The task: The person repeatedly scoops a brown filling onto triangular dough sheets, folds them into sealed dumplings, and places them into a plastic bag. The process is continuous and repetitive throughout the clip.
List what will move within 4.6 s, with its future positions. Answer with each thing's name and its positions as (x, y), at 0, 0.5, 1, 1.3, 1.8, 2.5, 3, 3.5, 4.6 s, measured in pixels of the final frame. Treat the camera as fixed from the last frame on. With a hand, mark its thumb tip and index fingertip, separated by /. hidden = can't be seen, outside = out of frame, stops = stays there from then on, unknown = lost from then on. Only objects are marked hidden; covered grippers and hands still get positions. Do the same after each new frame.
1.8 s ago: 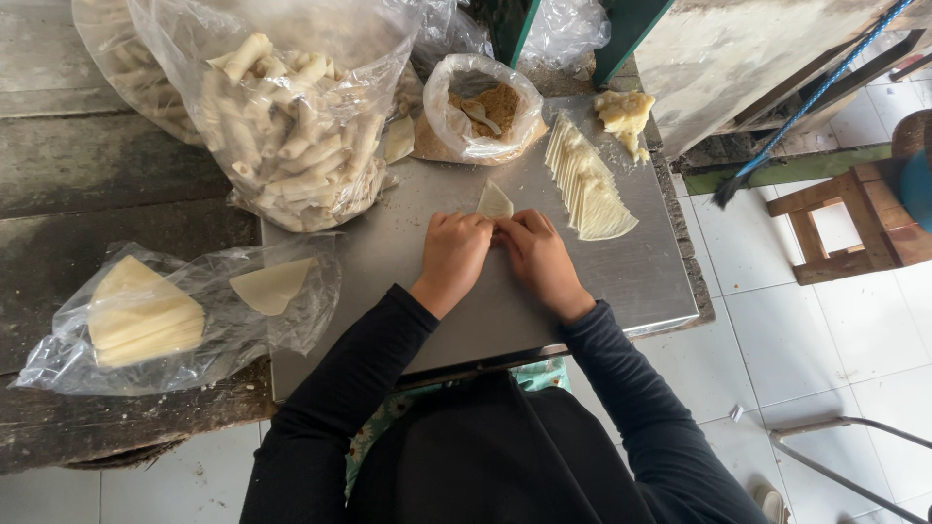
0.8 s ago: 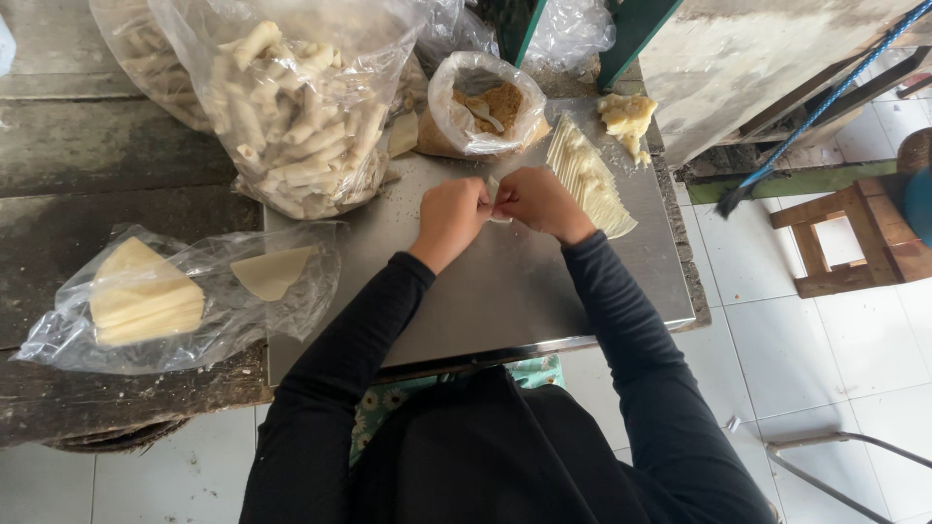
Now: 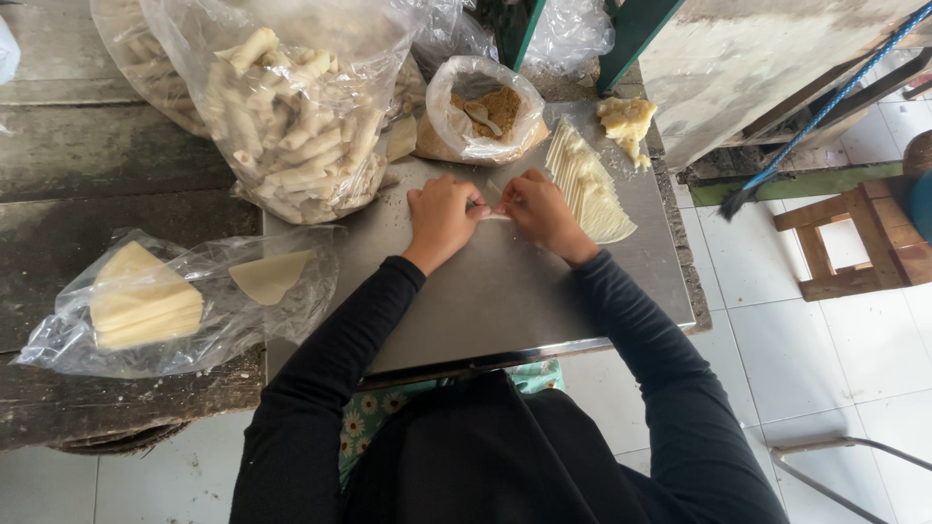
triangular dough sheet: (494, 210) (491, 204) (493, 212) (496, 215) (492, 214) (494, 113) hidden hidden hidden
triangular dough sheet: hidden hidden hidden hidden hidden hidden (601, 213) (604, 203) (507, 213)
left hand: (488, 211)/(479, 208) (486, 204)/(480, 203) (484, 206)/(478, 204) (489, 213)/(483, 211) (478, 205)/(469, 196) (468, 132)/(442, 124) (501, 142)/(489, 116) (574, 233)/(581, 228) (489, 204)/(486, 194)
right hand: (501, 207)/(505, 204) (498, 200)/(506, 195) (500, 201)/(501, 198) (500, 206)/(501, 201) (495, 199)/(503, 191) (615, 179)/(615, 185) (590, 249)/(594, 233) (588, 249)/(597, 231) (520, 187)/(515, 181)

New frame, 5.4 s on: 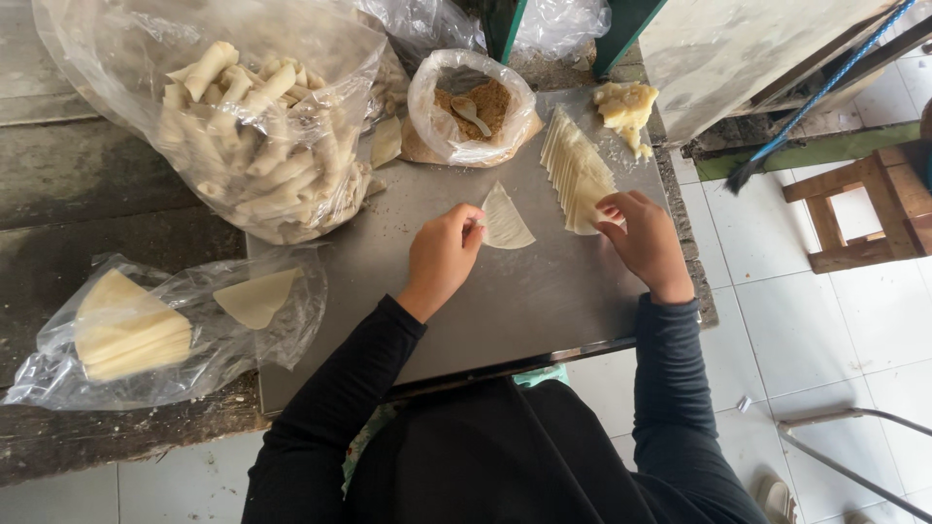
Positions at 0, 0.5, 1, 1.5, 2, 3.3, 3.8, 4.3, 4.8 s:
small plastic spoon: (470, 115) (470, 115) (466, 112) (460, 97) (481, 86) (506, 101) (516, 216) (522, 241) (513, 239)
right hand: (598, 224)/(601, 205) (546, 179)/(549, 159) (477, 115)/(469, 106) (480, 105)/(479, 105) (480, 50)/(480, 41) (558, 83)/(542, 85) (554, 211)/(543, 208) (556, 277)/(542, 260) (542, 268)/(529, 252)

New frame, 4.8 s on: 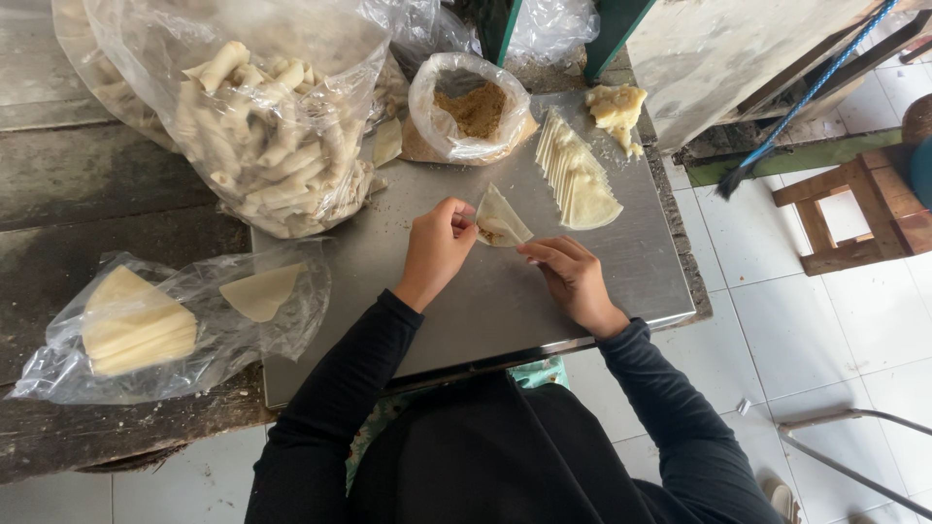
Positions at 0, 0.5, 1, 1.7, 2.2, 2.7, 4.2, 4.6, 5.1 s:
triangular dough sheet: (499, 221) (498, 221) (502, 222) (497, 213) (493, 209) (495, 216) (497, 230) (497, 225) (513, 164)
small plastic spoon: (510, 236) (524, 233) (473, 119) stops
left hand: (473, 225)/(470, 212) (475, 224)/(471, 212) (481, 230)/(482, 215) (487, 242)/(488, 232) (482, 230)/(483, 234) (488, 217)/(483, 219) (488, 230)/(482, 229) (487, 198)/(478, 189) (507, 169)/(489, 158)
right hand: (539, 263)/(525, 246) (558, 260)/(551, 250) (510, 143)/(509, 121) (516, 229)/(520, 223) (497, 244)/(498, 227) (500, 218)/(502, 213) (506, 229)/(510, 222) (502, 199)/(511, 189) (580, 180)/(586, 178)

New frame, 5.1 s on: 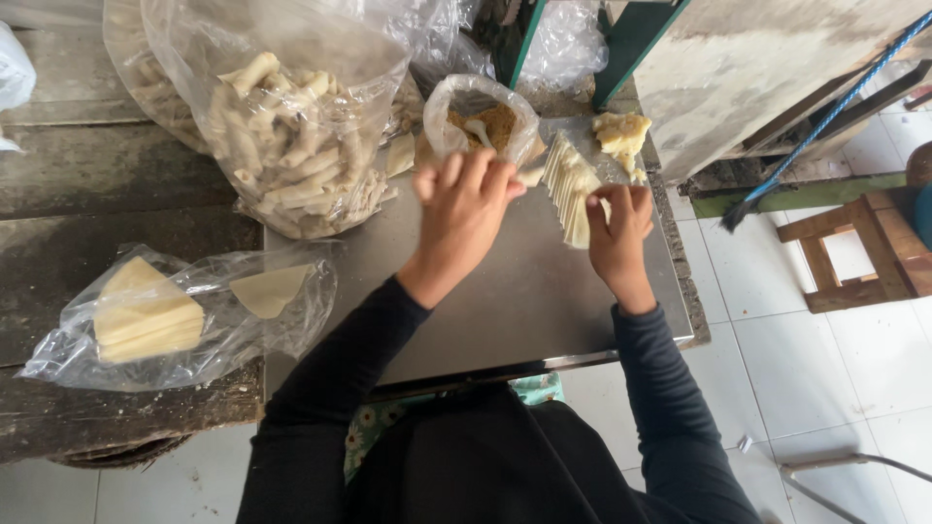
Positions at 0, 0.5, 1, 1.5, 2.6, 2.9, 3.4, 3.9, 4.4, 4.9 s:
triangular dough sheet: hidden (595, 218) (613, 197) (507, 223) stops
small plastic spoon: (479, 132) (479, 132) (479, 132) (479, 132) (502, 112) (538, 120) (521, 233) (527, 244) (468, 120) (468, 120)
left hand: (520, 182)/(503, 170) (489, 149)/(483, 130) (574, 252)/(578, 239) (493, 217)/(489, 204) (483, 235)/(479, 217) (482, 236)/(478, 216) (482, 237)/(479, 214) (483, 235)/(479, 215) (490, 238)/(486, 222) (495, 236)/(489, 232)
right hand: (590, 198)/(596, 196) (584, 256)/(593, 233) (631, 180)/(632, 177) (517, 208)/(517, 203) (533, 87)/(522, 90) (591, 113)/(574, 113) (554, 243)/(547, 236) (562, 277)/(549, 264) (515, 152)/(516, 123) (527, 243)/(534, 238)

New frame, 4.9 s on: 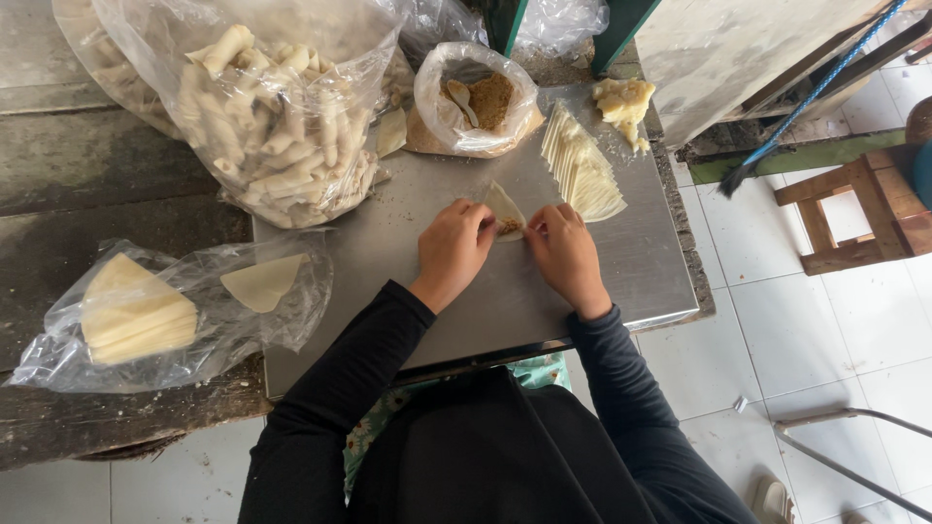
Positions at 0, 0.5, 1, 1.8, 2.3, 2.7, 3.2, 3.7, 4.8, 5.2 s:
triangular dough sheet: (504, 215) (499, 208) (497, 206) (496, 214) (497, 208) (496, 204) (497, 199) (515, 169) hidden hidden
left hand: (495, 226)/(488, 222) (491, 232)/(490, 223) (489, 219)/(486, 217) (494, 210)/(483, 211) (490, 205)/(483, 206) (493, 205)/(486, 205) (485, 174)/(477, 167) (515, 173)/(491, 163) (564, 220)/(565, 214) (566, 209)/(573, 199)
right hand: (528, 232)/(535, 225) (508, 233)/(504, 223) (500, 223)/(501, 217) (501, 212)/(510, 206) (503, 204)/(507, 197) (507, 204)/(504, 197) (501, 170)/(516, 161) (599, 174)/(605, 174) (589, 230)/(609, 216) (605, 187)/(605, 181)

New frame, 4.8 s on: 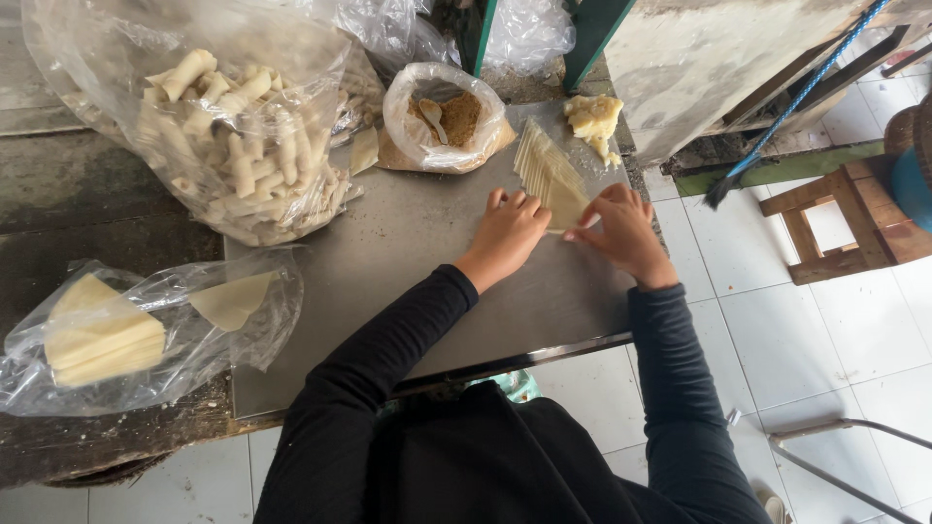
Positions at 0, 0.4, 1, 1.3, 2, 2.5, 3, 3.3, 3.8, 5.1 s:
triangular dough sheet: (569, 207) (567, 198) (486, 209) (474, 217) (474, 217) (474, 217) (474, 217) (474, 217) (474, 217) (468, 227)
small plastic spoon: (434, 118) (434, 118) (434, 118) (434, 118) (436, 114) (448, 92) (460, 90) (454, 88) (460, 85) (479, 109)
small plastic bag of brown filling: (444, 121) (444, 121) (444, 121) (444, 121) (436, 118) (437, 116) (447, 113) (432, 116) (428, 110) (431, 124)
left hand: (539, 229)/(539, 223) (540, 218)/(546, 208) (470, 210)/(455, 192) (456, 207)/(433, 184) (417, 126)/(378, 104) (399, 115)/(393, 92) (409, 98)/(395, 68) (385, 102)/(372, 69) (379, 90)/(380, 72) (446, 230)/(441, 223)
right hand: (564, 238)/(584, 225) (576, 196)/(576, 190) (489, 207)/(490, 192) (477, 139)/(479, 122) (448, 145)/(448, 130) (465, 85)/(462, 80) (475, 72)/(483, 70) (476, 76)/(480, 68) (478, 77)/(479, 69) (529, 90)/(512, 94)

